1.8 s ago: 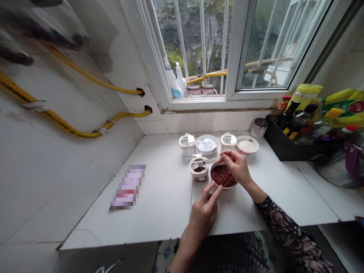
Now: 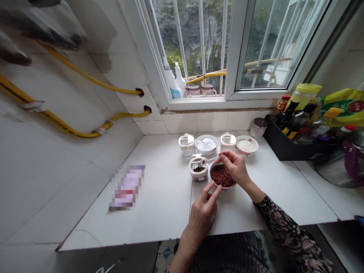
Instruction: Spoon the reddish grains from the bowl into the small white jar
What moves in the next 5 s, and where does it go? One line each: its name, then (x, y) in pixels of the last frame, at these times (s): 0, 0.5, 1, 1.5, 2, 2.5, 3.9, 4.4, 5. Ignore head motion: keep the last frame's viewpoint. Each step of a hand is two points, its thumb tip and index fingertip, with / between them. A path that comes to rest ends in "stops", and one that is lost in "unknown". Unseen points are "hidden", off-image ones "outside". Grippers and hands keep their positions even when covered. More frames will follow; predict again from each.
small white plastic spoon: (212, 159) (222, 161) (222, 166) (225, 164) (223, 165) (223, 166) (221, 168) (223, 168) (213, 159)
right hand: (221, 155)/(219, 156) (231, 155)/(228, 157) (227, 159)/(225, 162) (231, 158)/(228, 161) (228, 159)/(225, 162) (228, 158)/(227, 161) (227, 161)/(226, 163) (229, 160)/(229, 162) (219, 153)/(219, 156)

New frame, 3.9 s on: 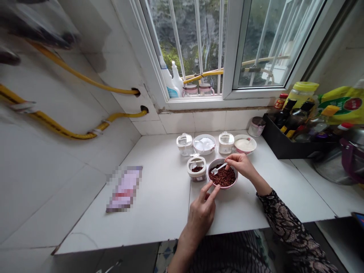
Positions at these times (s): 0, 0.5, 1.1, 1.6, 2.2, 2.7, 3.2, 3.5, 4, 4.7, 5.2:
small white plastic spoon: (220, 168) (222, 168) (210, 159) (222, 159) (221, 164) (220, 164) (220, 166) (220, 167) (221, 166) (206, 163) (224, 165)
right hand: (224, 160)/(224, 163) (227, 159)/(227, 161) (217, 153)/(216, 155) (228, 154)/(224, 156) (228, 157)/(224, 160) (225, 159)/(222, 163) (226, 158)/(224, 161) (225, 160)/(224, 163) (226, 158)/(226, 160) (213, 160)/(209, 162) (228, 158)/(226, 162)

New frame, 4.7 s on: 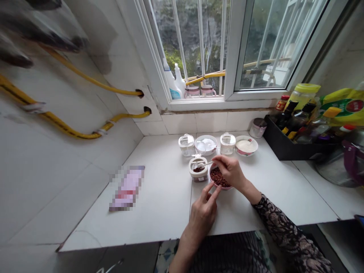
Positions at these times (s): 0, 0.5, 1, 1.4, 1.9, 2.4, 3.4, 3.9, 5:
small white plastic spoon: (208, 163) (225, 166) (223, 167) (222, 169) (224, 166) (224, 165) (212, 159) (221, 167) (223, 166)
right hand: (214, 160)/(211, 162) (230, 159)/(227, 162) (228, 160)/(226, 163) (227, 162)/(225, 165) (229, 158)/(229, 160) (230, 158)/(229, 160) (223, 156)/(220, 157) (225, 160)/(222, 164) (229, 158)/(227, 160)

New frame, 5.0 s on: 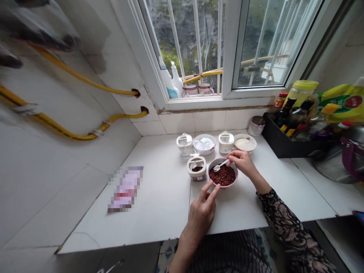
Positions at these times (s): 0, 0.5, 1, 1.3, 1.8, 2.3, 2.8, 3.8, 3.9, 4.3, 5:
small white plastic spoon: (221, 165) (217, 160) (217, 159) (220, 166) (221, 164) (209, 157) (222, 160) (220, 165) (220, 164) (217, 159) (220, 167)
right hand: (227, 156)/(226, 159) (225, 152)/(224, 154) (225, 153)/(222, 155) (225, 159)/(223, 163) (227, 156)/(226, 159) (218, 154)/(215, 154) (228, 155)/(226, 158) (226, 157)/(224, 159) (226, 157)/(224, 159) (224, 152)/(223, 155) (225, 159)/(222, 164)

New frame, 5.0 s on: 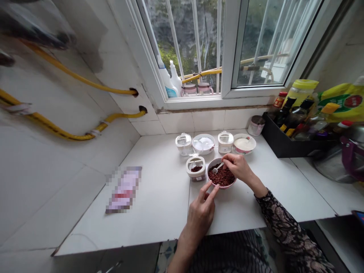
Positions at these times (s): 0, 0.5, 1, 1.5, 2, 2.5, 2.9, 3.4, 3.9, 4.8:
small white plastic spoon: (219, 167) (221, 165) (220, 168) (221, 166) (221, 165) (207, 159) (220, 161) (220, 164) stops
right hand: (224, 159)/(222, 164) (227, 157)/(225, 160) (224, 160)/(223, 164) (226, 157)/(225, 160) (226, 157)/(225, 160) (216, 157)/(213, 158) (226, 154)/(224, 158) stops

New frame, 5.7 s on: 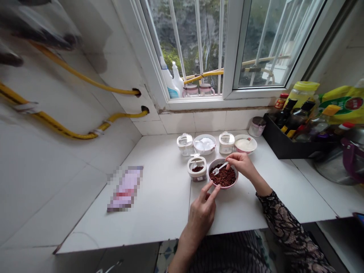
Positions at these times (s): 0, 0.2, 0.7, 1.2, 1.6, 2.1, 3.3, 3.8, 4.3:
small white plastic spoon: (220, 168) (221, 167) (204, 163) (224, 159) (221, 164) (222, 164) (220, 164) (218, 167) (220, 164)
right hand: (226, 159)/(225, 162) (227, 158)/(226, 161) (213, 162)/(209, 163) (230, 154)/(227, 157) (227, 158)/(223, 162) (228, 156)/(227, 159) (226, 157)/(224, 161) (223, 160)/(221, 164) (226, 156)/(226, 159)

